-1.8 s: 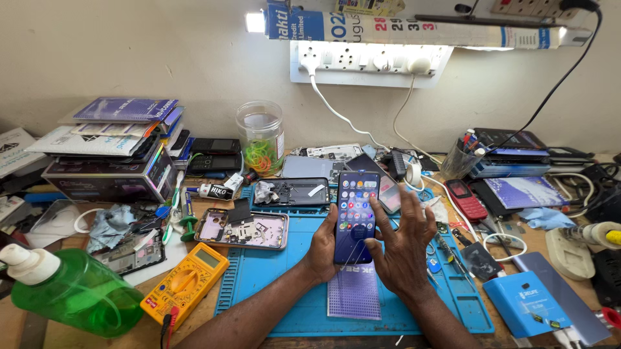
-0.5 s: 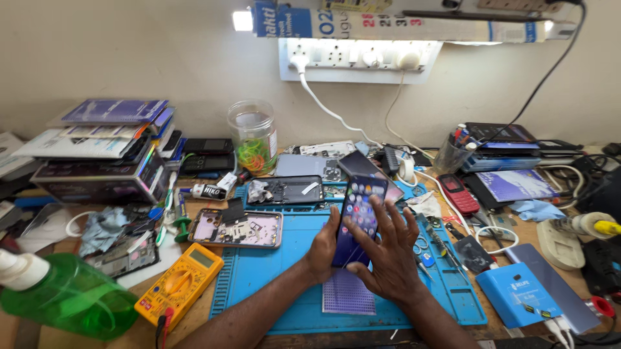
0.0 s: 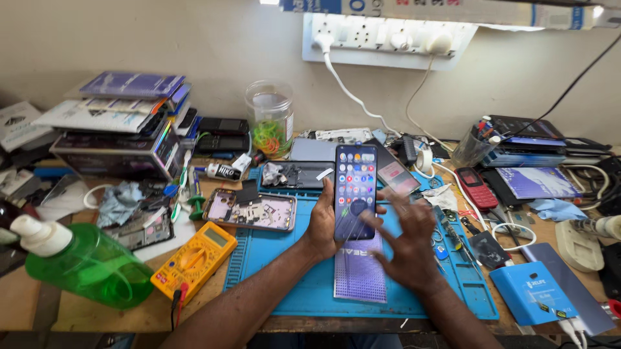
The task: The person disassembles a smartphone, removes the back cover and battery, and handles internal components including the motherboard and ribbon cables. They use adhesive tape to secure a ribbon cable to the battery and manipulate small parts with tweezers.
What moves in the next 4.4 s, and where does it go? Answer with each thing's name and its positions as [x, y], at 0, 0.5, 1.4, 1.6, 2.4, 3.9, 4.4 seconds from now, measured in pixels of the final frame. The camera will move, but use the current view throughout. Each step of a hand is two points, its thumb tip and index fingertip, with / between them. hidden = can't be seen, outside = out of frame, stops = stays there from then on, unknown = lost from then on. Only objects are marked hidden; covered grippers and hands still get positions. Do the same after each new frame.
smartphone chassis with motherboard: [355, 193] [350, 188] [349, 185] [349, 185] [352, 188] [354, 221] [355, 223]
display panel with green backing and orange ribbon: [355, 193] [350, 188] [349, 185] [349, 185] [352, 188] [352, 220] [353, 223]
left hand: [323, 176]/[376, 188] [318, 175]/[366, 180] [316, 172]/[365, 177] [316, 173]/[364, 176] [321, 173]/[372, 181] [356, 199]/[353, 190] [356, 201]/[351, 191]
right hand: [357, 248]/[360, 216] [353, 258]/[352, 223] [354, 273]/[351, 229] [362, 270]/[359, 228] [377, 251]/[378, 212] [375, 221]/[370, 218] [374, 228]/[369, 223]

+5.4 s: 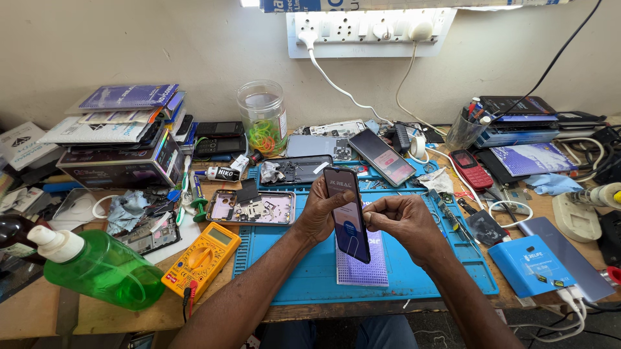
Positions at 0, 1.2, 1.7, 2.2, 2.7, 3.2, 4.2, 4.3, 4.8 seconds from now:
smartphone chassis with motherboard: [349, 214] [345, 189] [349, 192] [350, 192] [347, 189] [349, 183] [350, 185] [341, 186] [338, 193]
phone battery with green pull tab: hidden [345, 195] [347, 198] [348, 199] [344, 197] [343, 198] [351, 193] [355, 192] [457, 188]
left hand: [350, 195]/[347, 185] [317, 176]/[358, 174] [325, 177]/[364, 177] [330, 177]/[365, 181] [322, 175]/[362, 176] [328, 175]/[361, 176] [329, 179]/[365, 178] [318, 173]/[360, 175] [307, 167]/[354, 164]
right hand: [367, 217]/[363, 214] [371, 191]/[366, 176] [372, 176]/[363, 152] [371, 179]/[365, 156] [369, 185]/[368, 165] [345, 207]/[348, 178] [348, 206]/[350, 212] [363, 203]/[363, 211] [466, 193]/[474, 176]

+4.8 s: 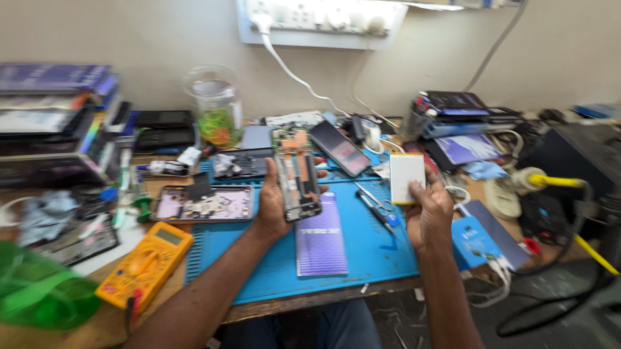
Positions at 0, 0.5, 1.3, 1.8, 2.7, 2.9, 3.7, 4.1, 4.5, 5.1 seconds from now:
smartphone chassis with motherboard: [298, 185] [295, 181] [301, 170] [304, 167] [304, 175] stops
left hand: [265, 158]/[314, 156] [265, 161]/[310, 158] [294, 166]/[292, 142] [302, 167]/[300, 165] [276, 164]/[315, 161] [281, 163]/[313, 171] [289, 169]/[313, 169] [282, 162]/[317, 162] [283, 163]/[321, 163] [288, 163]/[320, 161]
right hand: [415, 183]/[421, 167] [399, 178]/[387, 160] [315, 210]/[322, 184] [320, 209]/[316, 192] [331, 180]/[330, 160] [317, 169]/[315, 141] [303, 180]/[309, 188] [317, 180]/[319, 189] [305, 195]/[310, 197] [310, 188]/[313, 191]

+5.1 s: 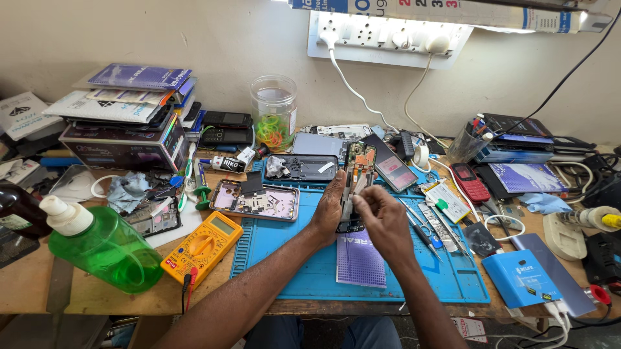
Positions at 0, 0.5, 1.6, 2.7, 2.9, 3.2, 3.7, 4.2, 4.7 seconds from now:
smartphone chassis with motherboard: [356, 187] [353, 190] [357, 193] [366, 210] [360, 197] [359, 193] [356, 181] [398, 153] [379, 237]
display panel with green backing and orange ribbon: hidden hidden hidden hidden hidden hidden [338, 182] [347, 187] [325, 160]
left hand: [338, 172]/[368, 173] [356, 188]/[365, 175] [371, 197]/[368, 178] [374, 207]/[367, 191] [371, 203]/[372, 181] [367, 197]/[370, 182] [327, 174]/[362, 173] [325, 172]/[362, 171] [298, 147]/[341, 140]
right hand: [356, 198]/[358, 202] [368, 198]/[372, 202] [361, 181]/[365, 160] [366, 191]/[371, 164] [367, 187]/[364, 159] [386, 190]/[396, 166] [348, 220]/[373, 186] [391, 198]/[410, 168] [371, 267]/[398, 233]

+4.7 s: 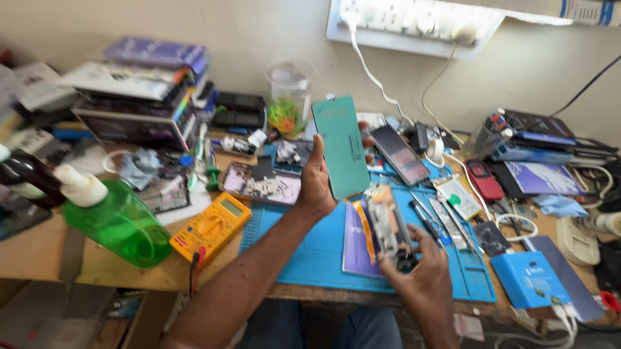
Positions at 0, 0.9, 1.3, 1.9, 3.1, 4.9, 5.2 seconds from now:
smartphone chassis with motherboard: [390, 230] [377, 235] stops
display panel with green backing and orange ribbon: [342, 147] [374, 188] [376, 196] [372, 177] [369, 207] [339, 189] [341, 192]
left hand: [314, 132]/[360, 128] [339, 151]/[393, 164] [351, 158]/[399, 171] [368, 161]/[392, 151] [373, 205]/[389, 148] [339, 136]/[347, 141] [344, 142]/[351, 147]
right hand: [379, 260]/[410, 227] [398, 191]/[397, 133] [418, 157]/[442, 105] [402, 197]/[408, 171] [464, 138]/[454, 129] outside outside

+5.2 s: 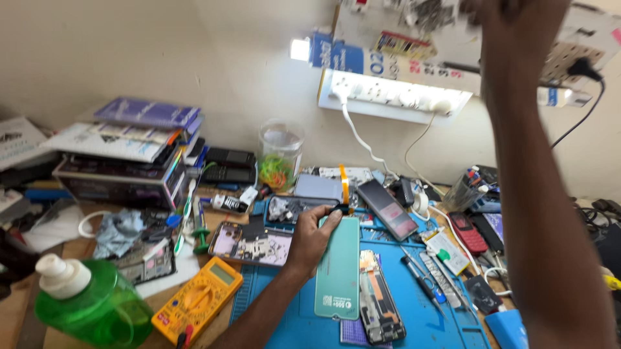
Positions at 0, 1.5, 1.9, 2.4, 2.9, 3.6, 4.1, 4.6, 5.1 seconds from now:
display panel with green backing and orange ribbon: [338, 267] [333, 280] [332, 282] [332, 284] [333, 283] [333, 284] [334, 283] [340, 283] [345, 282]
left hand: [340, 215]/[346, 219] [348, 233]/[348, 235] [348, 235]/[348, 237] [348, 237]/[349, 236] [350, 239]/[350, 238] [350, 239]/[349, 239] [349, 238]/[349, 237] [353, 238]/[351, 233] [359, 247]/[353, 235]
right hand: outside [373, 230]/[371, 220] [382, 229]/[379, 223] [363, 239]/[361, 229] [362, 239]/[360, 231] [361, 241]/[358, 232] stops

